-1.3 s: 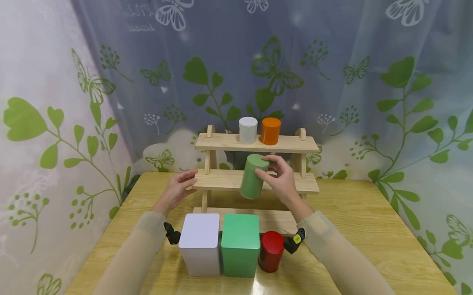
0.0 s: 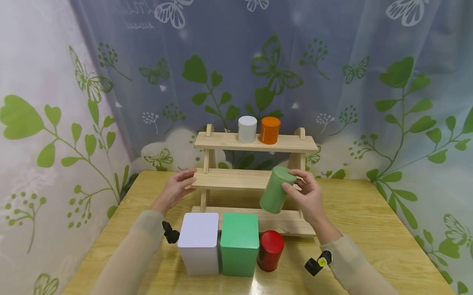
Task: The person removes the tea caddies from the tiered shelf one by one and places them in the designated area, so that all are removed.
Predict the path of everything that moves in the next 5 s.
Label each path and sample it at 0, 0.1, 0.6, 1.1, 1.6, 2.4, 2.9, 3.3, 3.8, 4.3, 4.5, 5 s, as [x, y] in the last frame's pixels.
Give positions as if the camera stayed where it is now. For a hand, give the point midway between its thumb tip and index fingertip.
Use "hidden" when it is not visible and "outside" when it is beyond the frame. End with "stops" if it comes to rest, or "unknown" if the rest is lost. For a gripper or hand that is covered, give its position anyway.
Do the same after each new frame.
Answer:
light green cylindrical tea caddy: [277, 189] [280, 190] [292, 198] [302, 207] [309, 220] [298, 250] stops
right hand: [285, 177] [288, 178] [300, 186] [310, 195] [315, 210] [302, 238] [299, 244] [300, 244] [306, 232] [308, 222] [308, 218] [307, 206]

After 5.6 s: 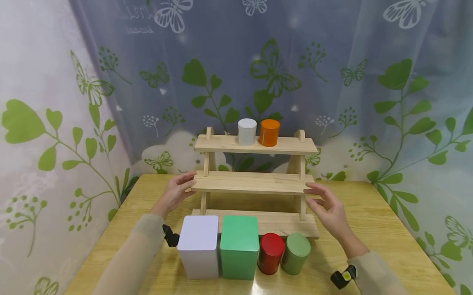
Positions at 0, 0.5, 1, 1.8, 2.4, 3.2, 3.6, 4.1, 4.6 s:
right hand: [304, 191] [299, 179] [298, 166] [287, 150] [281, 140] [272, 131] [272, 128] [268, 128] [268, 130]

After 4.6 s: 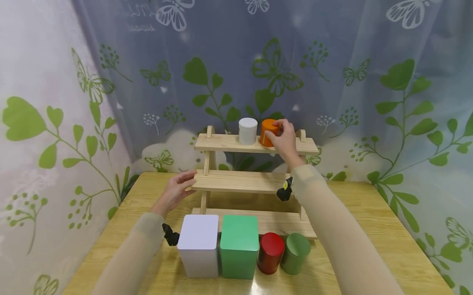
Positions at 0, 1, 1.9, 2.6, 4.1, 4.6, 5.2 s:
small orange cylindrical tea caddy: [270, 133] [274, 134] [274, 143] [281, 154] [306, 188] [316, 198] [323, 215]
right hand: [269, 129] [276, 129] [277, 138] [284, 148] [310, 183] [319, 192] [325, 210]

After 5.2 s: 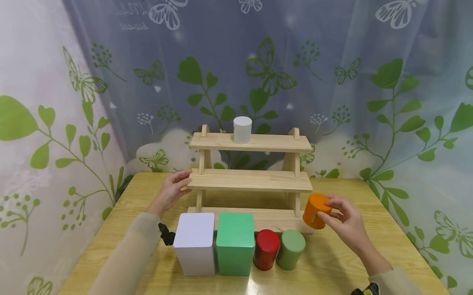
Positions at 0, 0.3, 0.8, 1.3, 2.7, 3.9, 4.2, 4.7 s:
small orange cylindrical tea caddy: [317, 211] [319, 221] [319, 235] [317, 249] [311, 251] stops
right hand: [319, 206] [320, 217] [320, 230] [317, 241] [319, 237] [314, 215] [312, 210] [304, 202]

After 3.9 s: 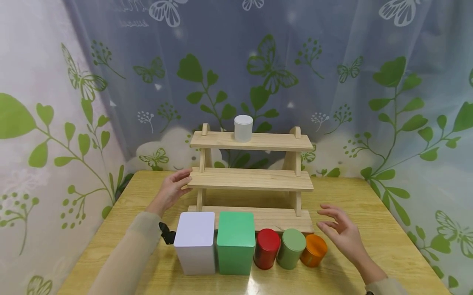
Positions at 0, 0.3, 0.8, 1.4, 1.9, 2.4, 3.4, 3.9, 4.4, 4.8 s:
right hand: [316, 215] [313, 209] [305, 202] [295, 189] [287, 175] [277, 164] [261, 142] [251, 135] [247, 128] [245, 125]

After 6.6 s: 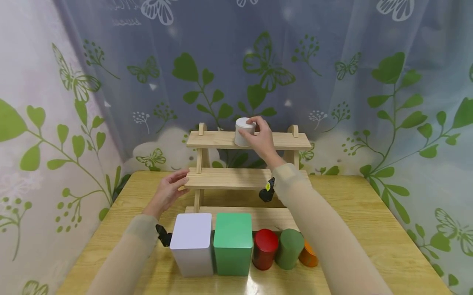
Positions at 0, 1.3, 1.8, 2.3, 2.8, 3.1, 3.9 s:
small white cylindrical tea caddy: [245, 132] [247, 154] [249, 160] [255, 166] [262, 172] [267, 175] [286, 183]
right hand: [244, 128] [248, 147] [251, 154] [258, 159] [265, 166] [270, 169] [290, 177]

